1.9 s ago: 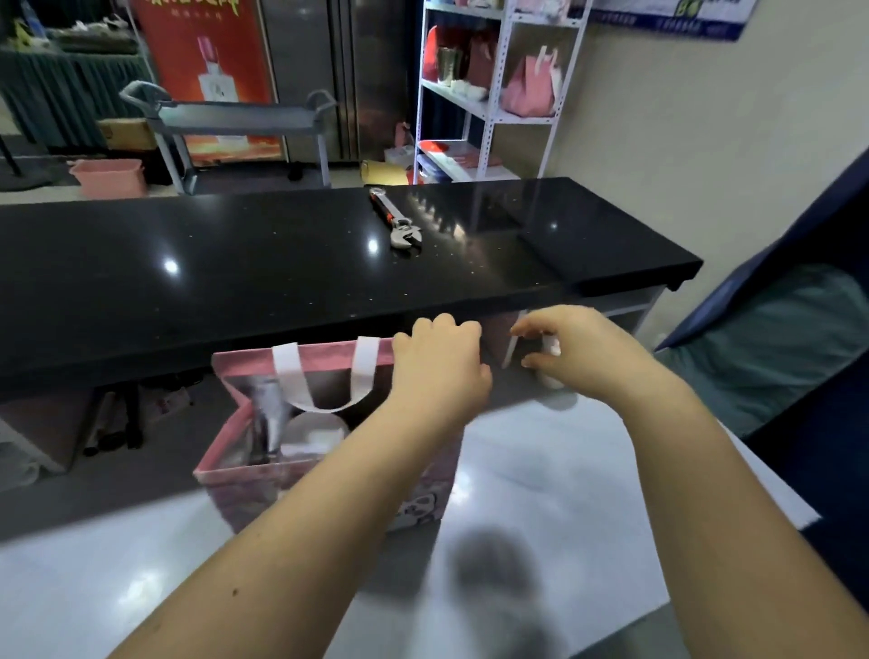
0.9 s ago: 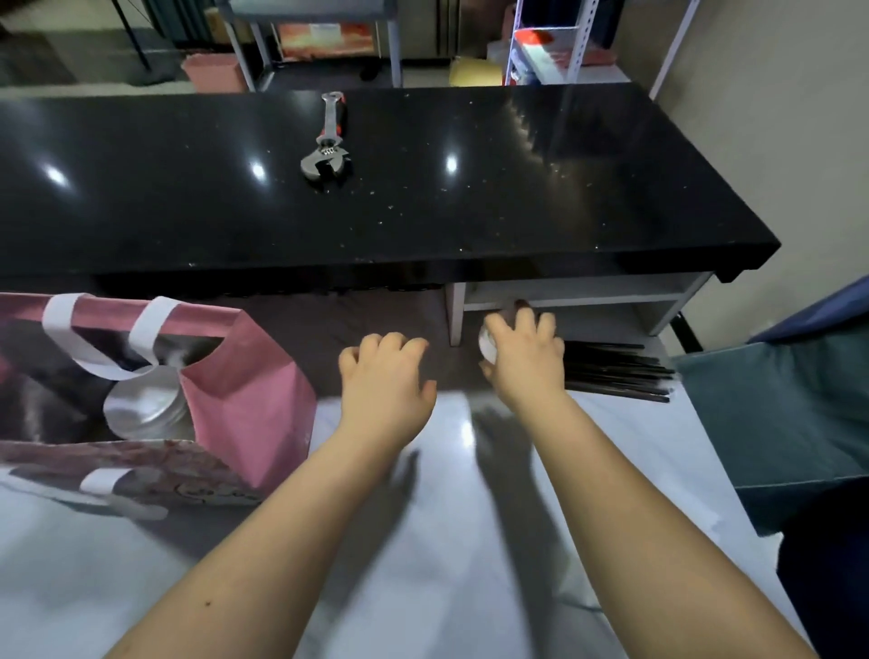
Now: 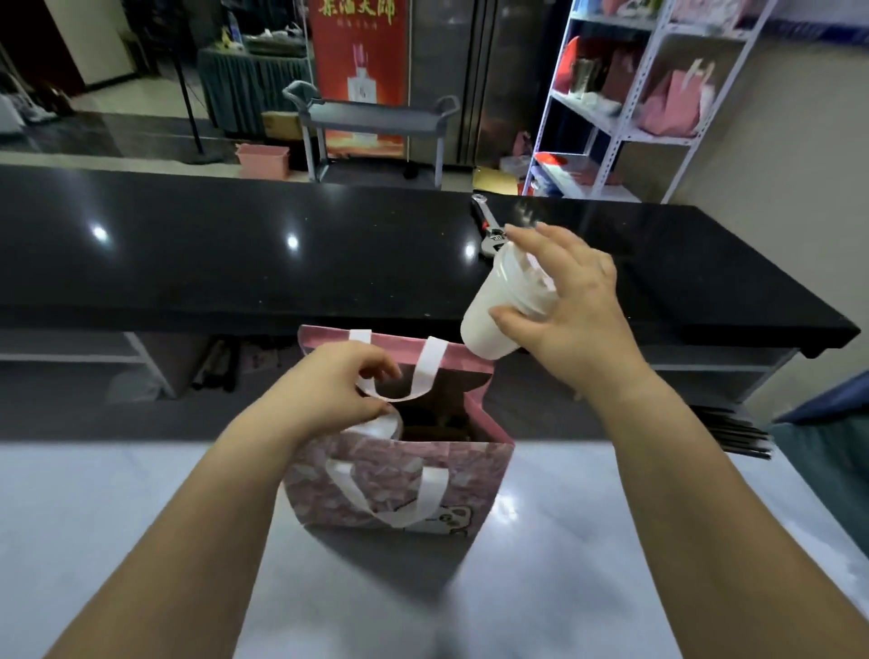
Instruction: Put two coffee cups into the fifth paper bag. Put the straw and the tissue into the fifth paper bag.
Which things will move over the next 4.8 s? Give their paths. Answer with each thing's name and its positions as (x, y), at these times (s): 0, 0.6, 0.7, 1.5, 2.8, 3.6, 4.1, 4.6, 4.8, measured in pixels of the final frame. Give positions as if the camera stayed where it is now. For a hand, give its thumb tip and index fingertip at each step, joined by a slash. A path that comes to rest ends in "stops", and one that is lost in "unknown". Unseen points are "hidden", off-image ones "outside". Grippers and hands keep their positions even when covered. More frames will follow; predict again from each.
white lidded coffee cup: (506, 302) (452, 421) (449, 431) (424, 446) (440, 433) stops
left hand: (388, 407)/(404, 377) (393, 484)/(400, 345) (396, 487)/(402, 344) (388, 495)/(389, 348) (677, 465)/(676, 438) (668, 481)/(662, 463) (651, 425)/(640, 404) (654, 419)/(646, 400) (654, 411)/(647, 391)
right hand: (498, 312)/(510, 229) (440, 453)/(416, 396) (447, 448)/(424, 392) (397, 464)/(410, 402) (732, 509)/(730, 480) (724, 452)/(708, 438) (707, 425)/(695, 418) (713, 416)/(701, 407) (699, 412)/(698, 413)

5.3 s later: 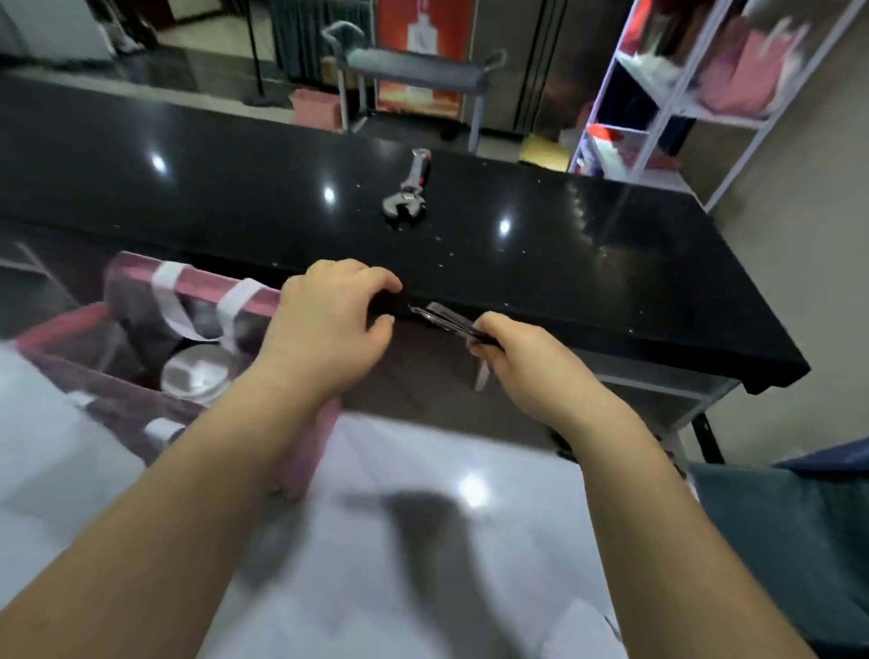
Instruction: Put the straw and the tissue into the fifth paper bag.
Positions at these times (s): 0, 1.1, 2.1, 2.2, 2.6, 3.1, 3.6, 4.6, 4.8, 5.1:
pink cat-print bag with white handles: (176, 374) (232, 396) (269, 394) stops
white tissue: (611, 644) (611, 644) (611, 644) (611, 644) (611, 644) (643, 641) (637, 639) (340, 361) (188, 285) (158, 322)
left hand: (379, 311)/(389, 277) (133, 343)/(159, 254) (519, 514)/(536, 482) (540, 559)/(559, 524) (569, 612)/(577, 577) (579, 613)/(589, 581) (571, 572)/(580, 531) (252, 310)/(270, 261) (136, 298)/(160, 263) (143, 321)/(179, 281)
right hand: (465, 336)/(471, 346) (214, 321)/(222, 318) (572, 588)/(572, 559) (611, 643)/(608, 607) outside/(702, 649) (663, 647)/(658, 635) (680, 623)/(670, 616) (420, 323)/(405, 309) (272, 257)/(264, 250) (224, 292)/(222, 291)

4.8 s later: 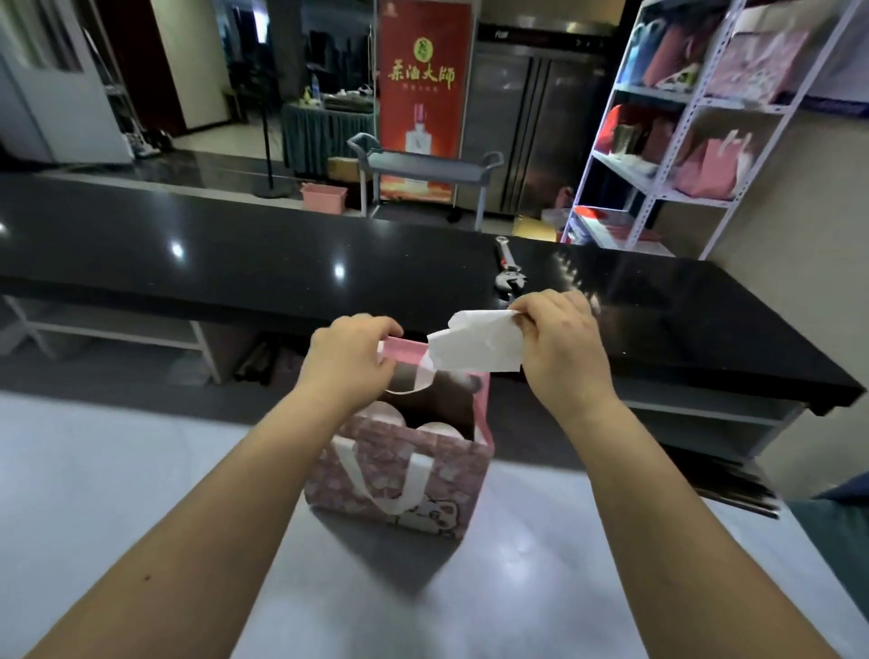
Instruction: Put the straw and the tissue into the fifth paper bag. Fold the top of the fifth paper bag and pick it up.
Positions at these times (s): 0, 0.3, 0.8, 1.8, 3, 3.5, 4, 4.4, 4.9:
pink cat-print bag with white handles: (401, 448) (401, 448) (416, 448) (406, 473) (402, 467) (405, 458) (405, 461) (405, 455) (405, 452)
white tissue: (477, 342) (398, 379) (389, 407) hidden hidden hidden hidden hidden hidden
left hand: (381, 358)/(392, 332) (356, 379)/(376, 346) (368, 391)/(383, 331) (315, 436)/(320, 425) (328, 412)/(300, 389) (340, 392)/(339, 362) (342, 367)/(363, 336) (333, 354)/(338, 348) (331, 338)/(326, 332)
right hand: (519, 321)/(507, 316) (437, 351)/(429, 351) (426, 369)/(423, 357) (476, 446)/(468, 441) (462, 418)/(475, 390) (451, 381)/(443, 348) (447, 370)/(433, 342) (455, 359)/(455, 356) (462, 339)/(464, 338)

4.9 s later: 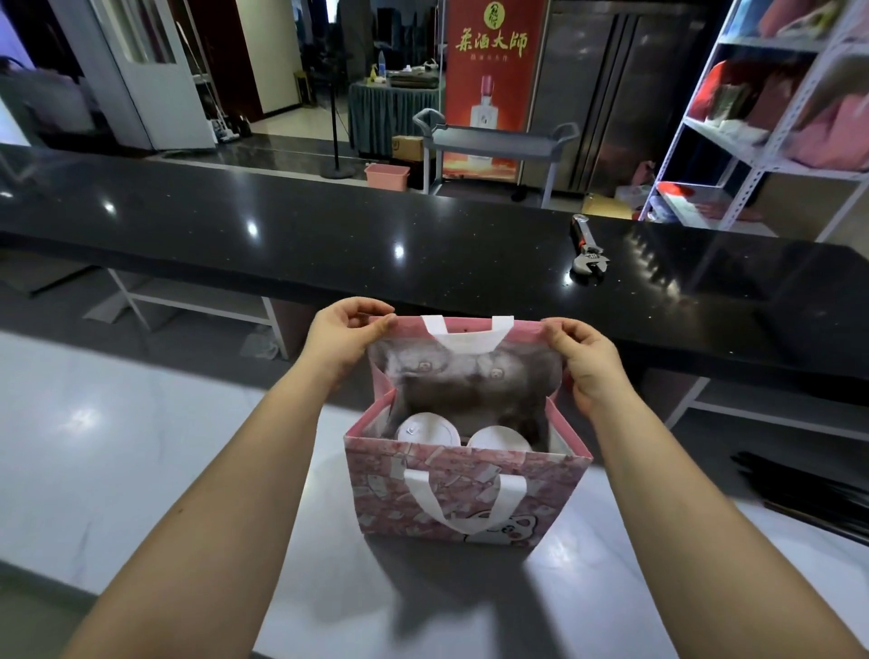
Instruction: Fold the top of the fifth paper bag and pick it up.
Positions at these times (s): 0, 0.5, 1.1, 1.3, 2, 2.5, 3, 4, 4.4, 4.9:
left hand: (397, 320)/(392, 313) (366, 447)/(365, 403) (384, 421)/(390, 408) (385, 411)/(385, 402) (381, 398)/(367, 376) (397, 395)/(387, 375) (400, 396)/(396, 377) (373, 444)/(362, 404) (385, 422)/(381, 409) (385, 408)/(387, 385)
right hand: (538, 327)/(540, 326) (580, 444)/(557, 417) (551, 426)/(546, 420) (544, 413)/(542, 412) (531, 390)/(552, 368) (535, 394)/(542, 371) (532, 399)/(555, 367) (542, 418)/(547, 416) (546, 417)/(546, 410) (534, 393)/(539, 392)

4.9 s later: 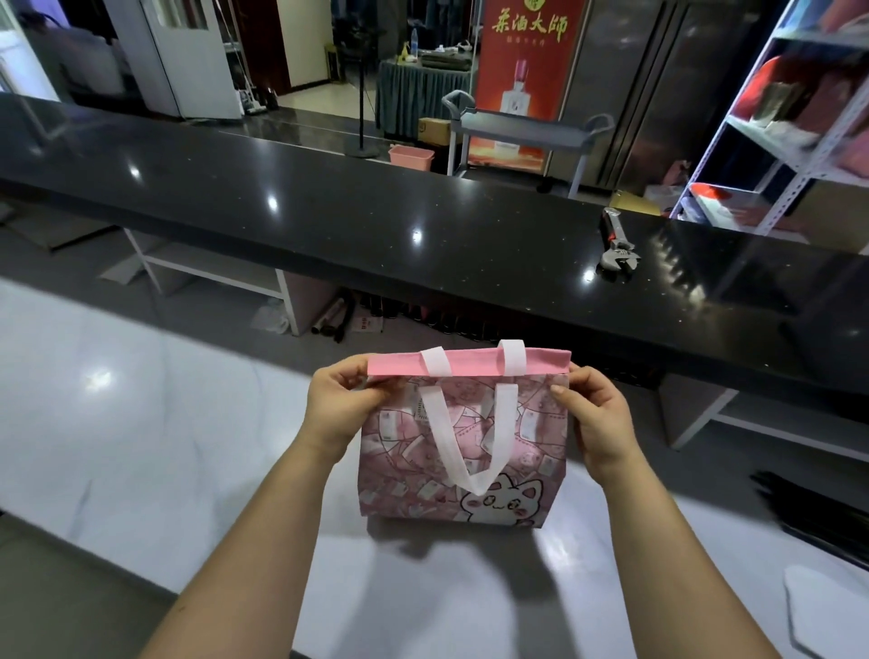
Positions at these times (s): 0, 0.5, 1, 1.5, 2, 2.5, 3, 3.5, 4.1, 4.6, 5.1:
left hand: (393, 394)/(397, 370) (387, 387)/(383, 380) (391, 382)/(388, 377) (388, 379)/(378, 354) (377, 382)/(388, 373) (406, 383)/(397, 355) (419, 376)/(420, 364) (416, 375)/(419, 370) stops
right hand: (550, 391)/(556, 391) (547, 391)/(551, 385) (551, 395)/(550, 375) (558, 392)/(554, 356) (562, 397)/(552, 379) (546, 390)/(556, 365) (540, 386)/(510, 349) (537, 395)/(520, 378) (528, 359)/(528, 370) (527, 382)/(524, 372) (518, 383)/(534, 376)

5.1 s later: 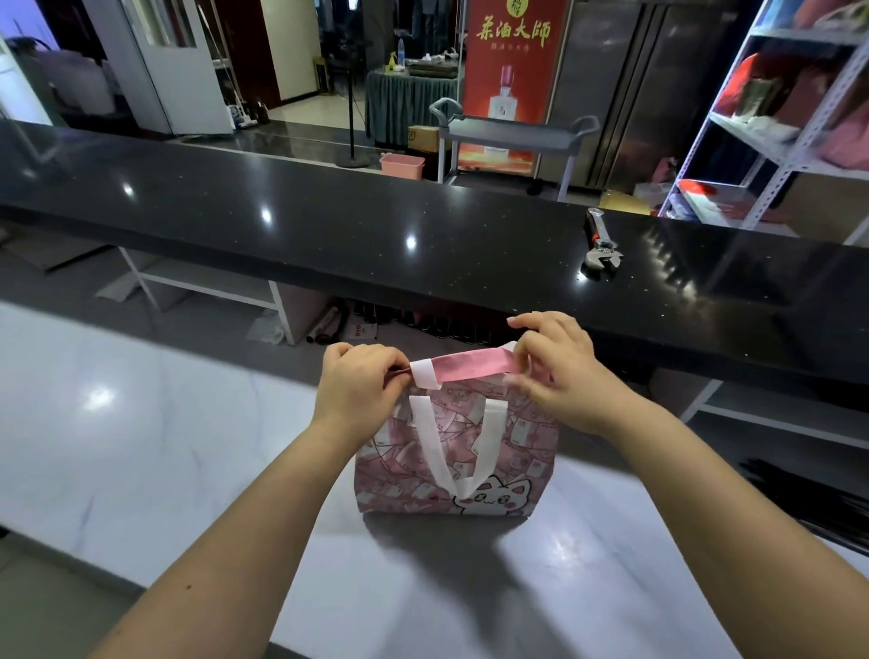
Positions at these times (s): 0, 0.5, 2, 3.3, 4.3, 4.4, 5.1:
pink cat-print bag with white handles: (456, 435) (462, 434) (440, 443) (446, 446) (447, 453) stops
left hand: (402, 376)/(404, 373) (399, 369)/(401, 370) (378, 378)/(399, 364) (374, 374)/(398, 364) (378, 385)/(389, 378) (388, 386)/(400, 375) (405, 369)/(415, 353)
right hand: (505, 382)/(520, 374) (521, 349)/(528, 348) (532, 400)/(528, 401) (537, 397)/(523, 366) (532, 398)/(520, 389) (518, 401)/(507, 390) (502, 380)/(491, 357)

